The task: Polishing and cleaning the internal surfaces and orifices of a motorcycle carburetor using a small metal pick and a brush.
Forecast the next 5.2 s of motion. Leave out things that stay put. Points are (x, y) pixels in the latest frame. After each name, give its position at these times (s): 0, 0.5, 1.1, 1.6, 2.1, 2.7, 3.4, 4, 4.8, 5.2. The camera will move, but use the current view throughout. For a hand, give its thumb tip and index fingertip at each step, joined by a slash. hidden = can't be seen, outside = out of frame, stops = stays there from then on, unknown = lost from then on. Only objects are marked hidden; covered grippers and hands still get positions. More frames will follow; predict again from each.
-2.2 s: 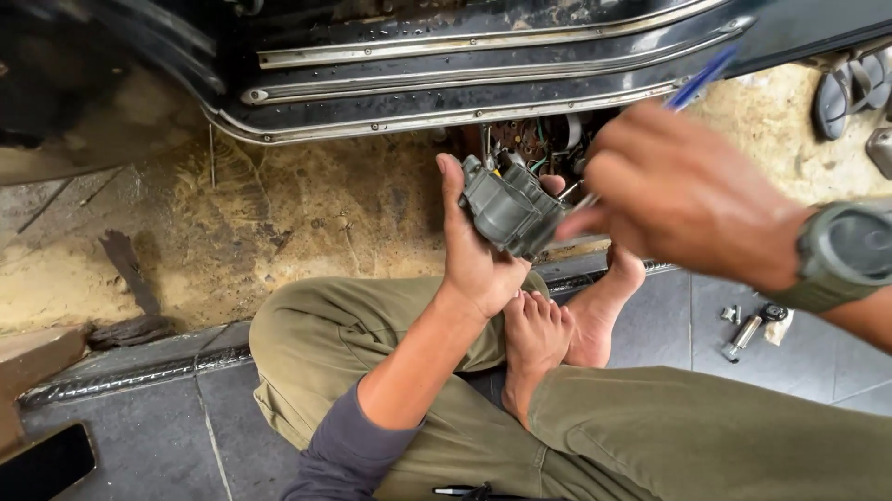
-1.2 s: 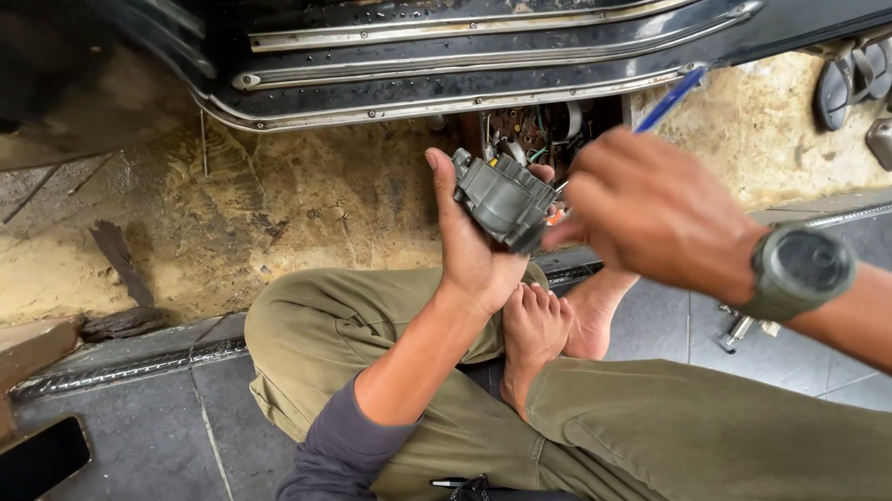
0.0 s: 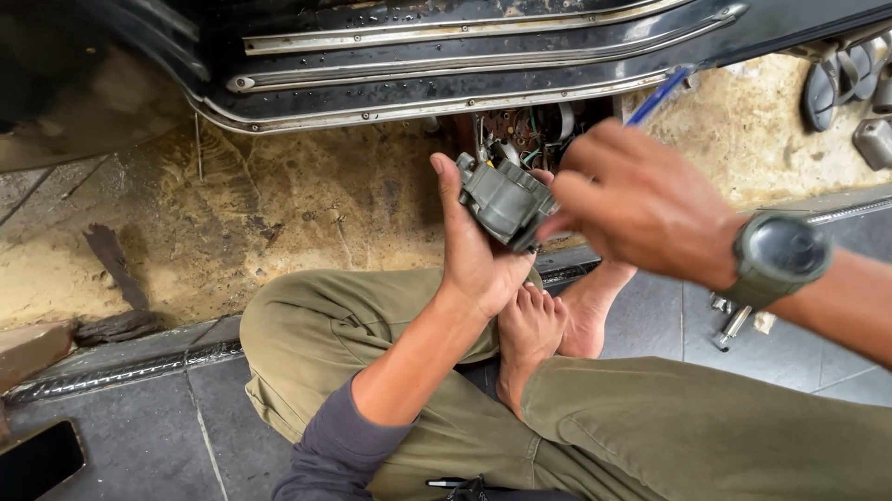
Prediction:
gray metal carburetor: (506, 200) (507, 201) (498, 196) (491, 184) (489, 182) (493, 176) (487, 179) (490, 193) (504, 191) (513, 196)
blue-handled toothbrush: (604, 154) (690, 78) (640, 136) (596, 202) (589, 211) (580, 219) (584, 214) (629, 180) (609, 150) (627, 144)
left hand: (432, 162)/(516, 160) (430, 164)/(511, 160) (421, 160)/(512, 157) (431, 155)/(506, 139) (423, 152)/(500, 145) (424, 149)/(508, 143) (421, 150)/(508, 145) (413, 154)/(515, 157) (455, 145)/(529, 165) (475, 148)/(539, 170)
right hand: (537, 217)/(568, 194) (595, 136)/(664, 121) (577, 193)/(617, 157) (583, 199)/(604, 198) (583, 210)/(589, 208) (577, 223)/(580, 220) (574, 224)/(580, 209) (602, 194)/(610, 183) (589, 198)/(587, 166) (641, 158)/(618, 176)

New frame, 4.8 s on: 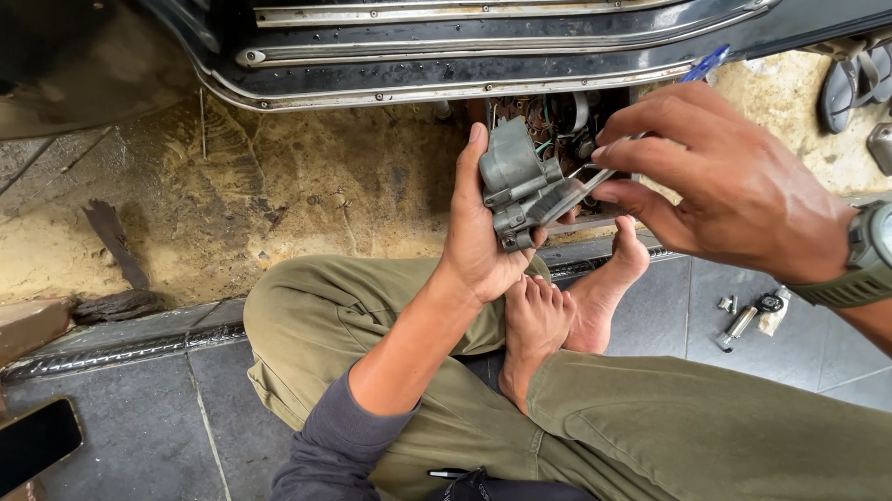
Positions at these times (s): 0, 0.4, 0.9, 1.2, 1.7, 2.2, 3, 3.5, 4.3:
gray metal carburetor: (520, 182) (529, 188) (537, 192) (535, 194) (534, 195) (524, 187) (532, 177) (546, 171) (546, 170)
blue-handled toothbrush: (631, 143) (648, 138) (658, 144) (651, 144) (752, 82) (663, 134) (643, 157) (610, 184) (612, 184)
left hand: (472, 133)/(547, 157) (493, 137)/(556, 163) (505, 143)/(562, 171) (498, 147)/(562, 169) (494, 143)/(560, 174) (481, 138)/(549, 163) (471, 143)/(542, 143) (516, 154)/(512, 156) (504, 150)/(525, 159)
right hand: (608, 193)/(608, 160) (662, 154)/(637, 172) (656, 155)/(646, 177) (629, 155)/(630, 175) (699, 102)/(729, 93) (667, 145)/(659, 133) (642, 165)/(638, 159) (605, 199)/(628, 184) (612, 196)/(643, 192)

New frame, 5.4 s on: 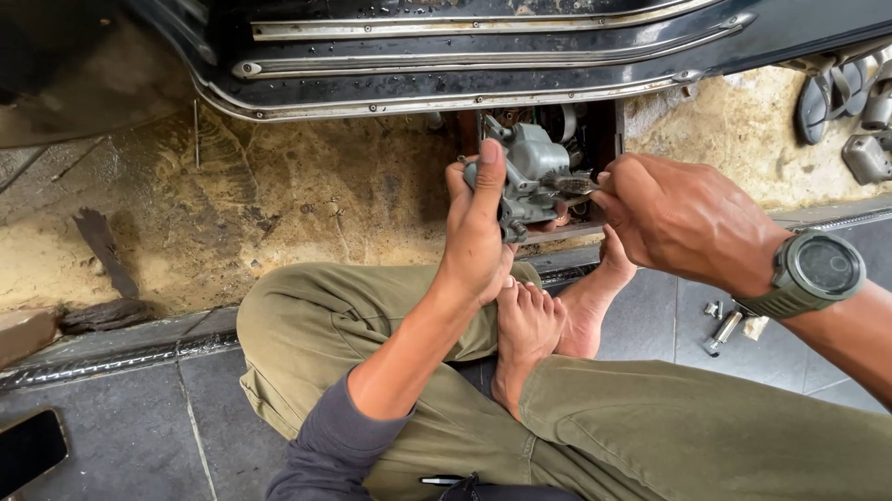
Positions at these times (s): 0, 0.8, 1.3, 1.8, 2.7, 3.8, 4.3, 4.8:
gray metal carburetor: (530, 175) (528, 177) (535, 181) (527, 186) (513, 206) (527, 227) (530, 231) (532, 232)
blue-handled toothbrush: (606, 189) (603, 189) (621, 179) (619, 181) (619, 152) (610, 155) (624, 149) (635, 144)
left hand: (483, 159)/(497, 170) (491, 162)/(492, 170) (502, 165)/(501, 161) (487, 157)/(508, 159) (469, 143)/(533, 180) (516, 167)/(537, 202) (519, 174)/(538, 213) (516, 173)/(540, 209)
right hand: (602, 199)/(632, 196) (601, 197)/(630, 199) (617, 189)/(639, 163) (619, 193)/(637, 177) (630, 157)/(617, 151) (581, 214)/(585, 218) (602, 206)/(599, 207) (607, 200)/(609, 208)

